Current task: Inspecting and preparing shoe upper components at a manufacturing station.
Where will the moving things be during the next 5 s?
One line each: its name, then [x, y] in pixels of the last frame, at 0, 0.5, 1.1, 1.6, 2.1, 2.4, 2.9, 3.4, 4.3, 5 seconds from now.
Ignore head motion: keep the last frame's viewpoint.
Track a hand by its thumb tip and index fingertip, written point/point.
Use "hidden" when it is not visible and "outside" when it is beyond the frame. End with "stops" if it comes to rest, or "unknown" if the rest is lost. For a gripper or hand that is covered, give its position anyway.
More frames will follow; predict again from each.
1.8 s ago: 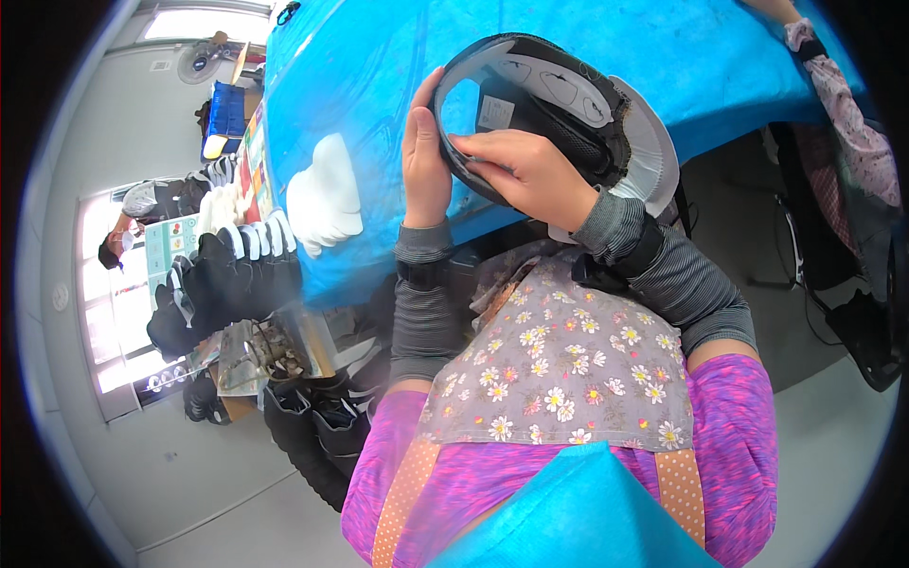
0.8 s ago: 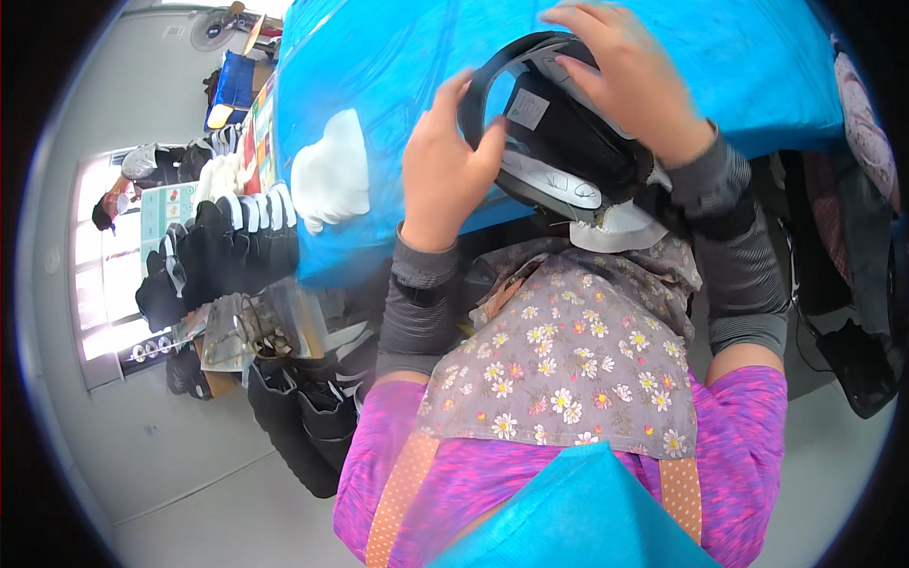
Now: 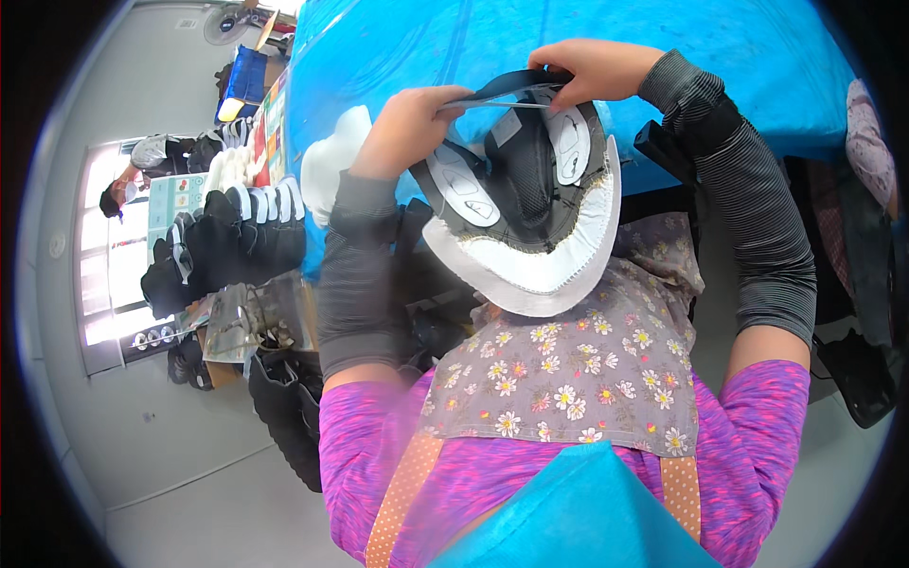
black shoe upper with white toe lining: [523, 185] [511, 196] [495, 195] [511, 205] [518, 207] [522, 207] [529, 209] [530, 214] [530, 215] [527, 190]
left hand: [462, 109]/[463, 91] [464, 116]/[468, 100] [453, 111]/[453, 94] [469, 108]/[465, 88] [472, 111]/[460, 100] [479, 104]/[474, 92] [453, 132]/[439, 100] [453, 135]/[437, 115] [452, 144]/[437, 164] [449, 126]/[440, 147]
right hand: [553, 104]/[539, 73] [552, 130]/[530, 98] [531, 107]/[541, 99] [526, 119]/[535, 101] [516, 107]/[523, 97] [521, 106]/[527, 94] [513, 102]/[520, 90] [501, 108]/[507, 97] [508, 112]/[517, 104] [525, 100]/[548, 102]

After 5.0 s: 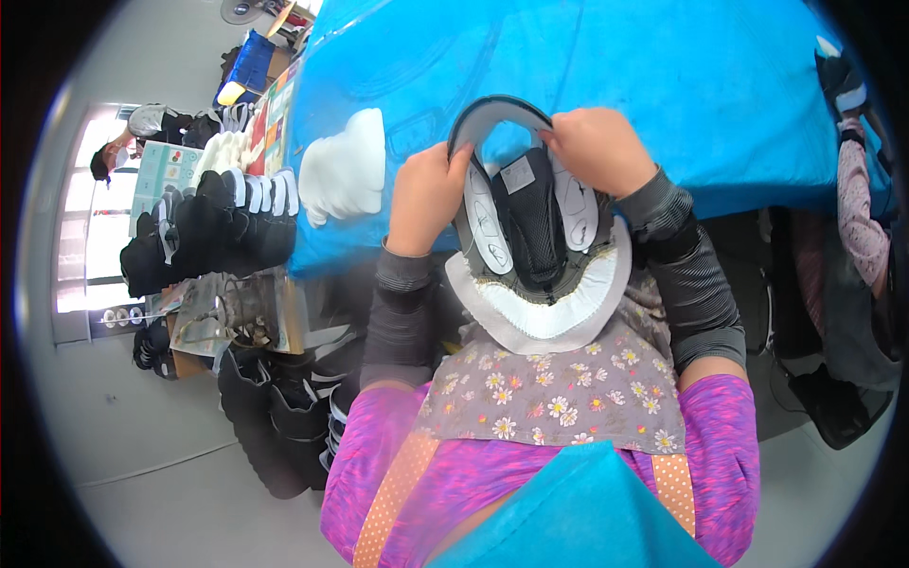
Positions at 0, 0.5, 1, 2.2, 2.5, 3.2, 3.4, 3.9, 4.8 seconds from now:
black shoe upper with white toe lining: [534, 220] [517, 135] [533, 122] [531, 127] [530, 128] [576, 116] [592, 124] [609, 116] [549, 5]
left hand: [469, 147]/[454, 166] [485, 55]/[484, 81] [483, 60]/[468, 77] [486, 61]/[477, 80] [481, 64]/[475, 83] [529, 69]/[541, 85] [534, 66]/[547, 80] [523, 61]/[532, 80] [511, 53]/[523, 73]
right hand: [545, 134]/[565, 139] [510, 66]/[531, 81] [537, 55]/[552, 63] [547, 57]/[561, 67] [545, 58]/[555, 66] [571, 28]/[562, 28] [576, 38]/[572, 40] [561, 40]/[562, 36] [544, 60]/[557, 38]

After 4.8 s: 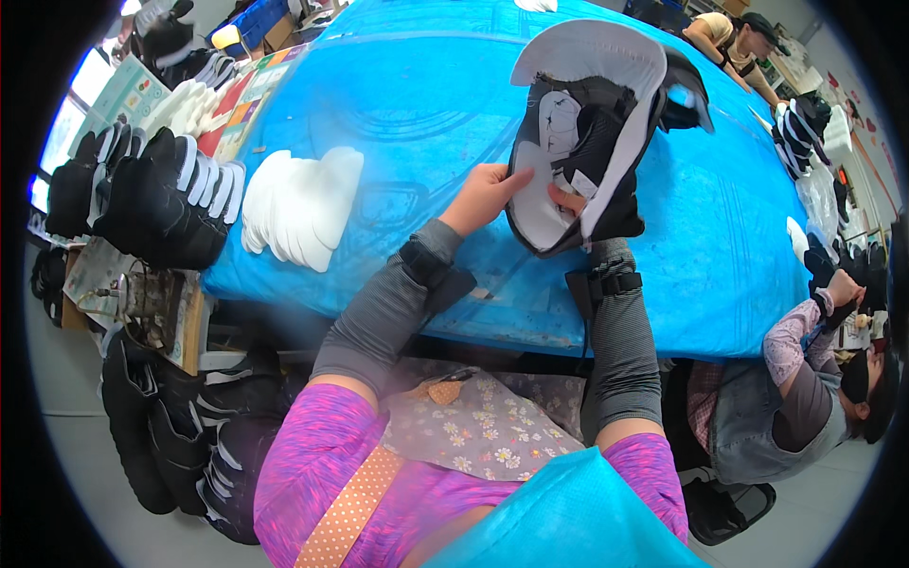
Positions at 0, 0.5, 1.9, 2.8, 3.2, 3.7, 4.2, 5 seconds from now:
black shoe upper with white toe lining: [585, 139] [551, 147] [502, 109] [506, 115] [528, 117] [572, 123] [571, 145] [538, 140]
second black shoe upper with white trim: [685, 94] [685, 94] [672, 102] [725, 97] stops
left hand: [531, 172]/[528, 192] [518, 159]/[521, 173] [482, 139]/[495, 154] [484, 142]/[497, 154] [486, 141]/[489, 158] [502, 150]/[501, 158] [512, 164]/[516, 170] [501, 162]/[507, 167]
right hand: [550, 185]/[569, 165] [551, 182]/[558, 163] [694, 121]/[681, 110] [654, 149]/[647, 149] [606, 174]/[590, 173] [569, 184]/[579, 173] [572, 178]/[570, 176] [575, 171]/[560, 185]

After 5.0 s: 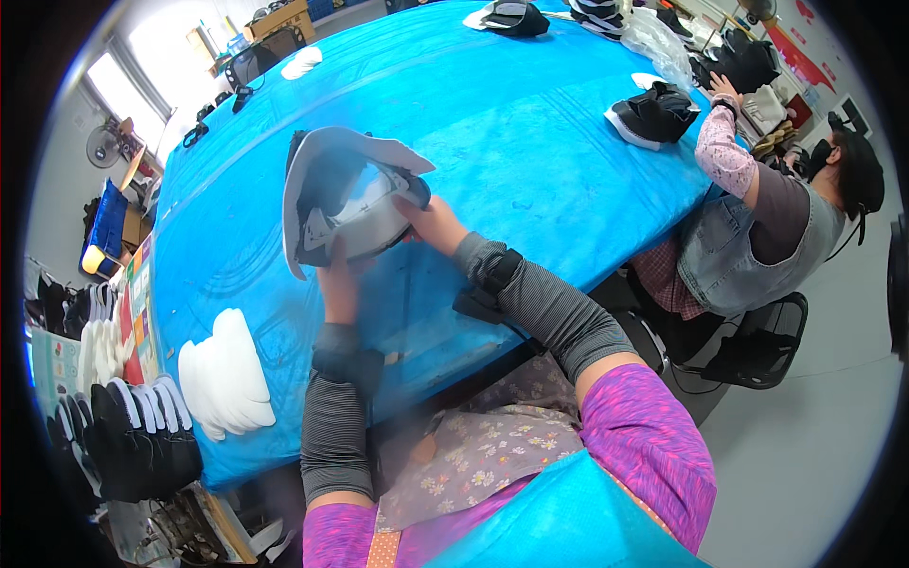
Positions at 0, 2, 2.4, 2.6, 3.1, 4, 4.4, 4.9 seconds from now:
black shoe upper with white toe lining: [352, 196] [370, 190] [363, 185] [392, 238] [360, 170] [370, 184] [408, 187] [406, 188]
left hand: [336, 238]/[348, 235] [364, 234]/[370, 236] [366, 233]/[372, 236] [371, 246]/[371, 241] [350, 230]/[366, 238] [336, 238]/[335, 227] [364, 261]/[347, 239] [362, 259]/[346, 241]
right hand: [397, 198]/[398, 217] [394, 205]/[398, 222] [389, 220]/[400, 236] [387, 233]/[392, 224] [402, 198]/[404, 218] [403, 196]/[410, 215] [390, 232]/[391, 215] [397, 234]/[391, 225]

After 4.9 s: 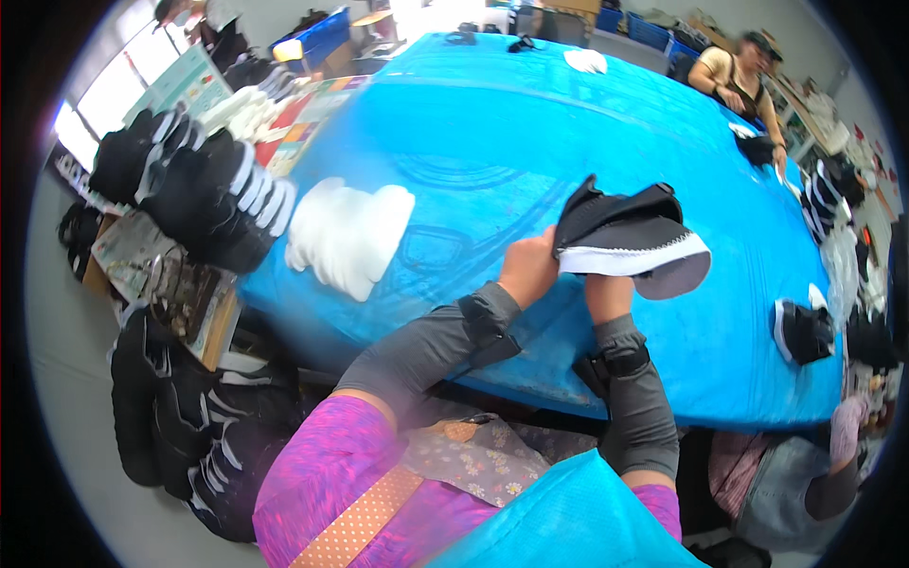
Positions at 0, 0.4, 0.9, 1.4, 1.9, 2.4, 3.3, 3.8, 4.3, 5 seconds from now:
black shoe upper with white toe lining: [628, 239] [615, 214] [626, 215] [618, 216] [623, 213] [617, 211] [603, 208] [604, 209] [602, 209] [610, 214]
left hand: [554, 256]/[554, 233] [561, 228]/[558, 229] [566, 225]/[563, 226] [565, 224]/[567, 227] [564, 225]/[564, 226] [562, 229]/[561, 235] [557, 234]/[560, 232] [557, 233]/[559, 232] [557, 233]/[558, 231] [562, 224]/[564, 224]
right hand: [593, 263]/[593, 253] [613, 242]/[606, 247] [619, 242]/[609, 245] [618, 245]/[610, 248] [621, 242]/[613, 248] [615, 244]/[606, 250] [611, 248]/[598, 257] [610, 247]/[599, 257] [609, 248]/[599, 258] [620, 245]/[606, 248]

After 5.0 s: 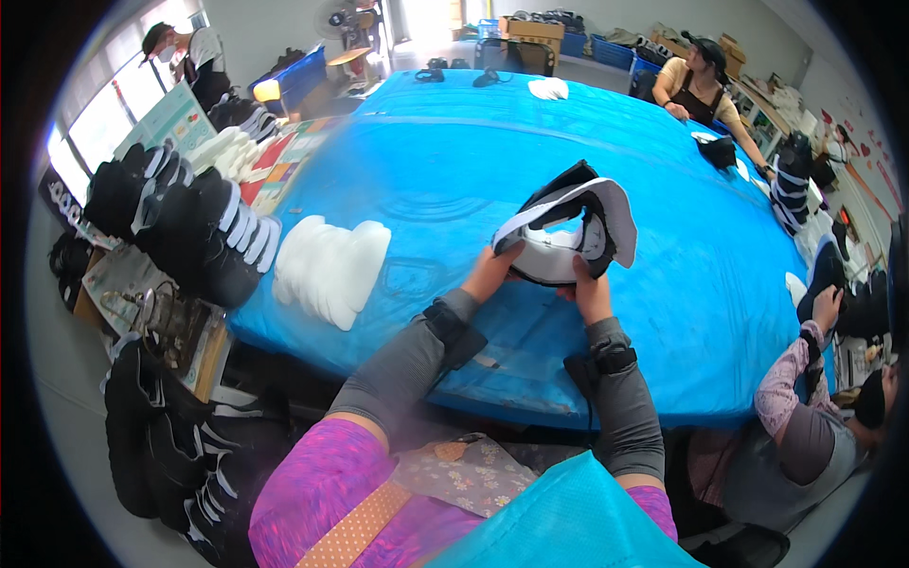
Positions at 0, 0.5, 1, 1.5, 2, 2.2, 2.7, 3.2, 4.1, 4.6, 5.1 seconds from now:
black shoe upper with white toe lining: [565, 227] [562, 224] [571, 225] [558, 216] [566, 228] [560, 231] [546, 237] [554, 239] [548, 237] [554, 231] [555, 223]
left hand: [520, 243]/[523, 243] [520, 249]/[523, 248] [520, 246]/[526, 251] [518, 245]/[523, 260] [526, 249]/[531, 259] [527, 254]/[531, 265] [528, 261]/[530, 264] [533, 265]/[534, 273] stops
right hand: [578, 255]/[566, 260] [569, 257]/[559, 262] [576, 252]/[562, 260] [567, 253]/[556, 262] [568, 256]/[557, 266] [566, 257]/[555, 265] [553, 259]/[543, 267] [553, 263]/[547, 273] [549, 268]/[545, 276] [553, 263]/[548, 273] [556, 262]/[547, 276]

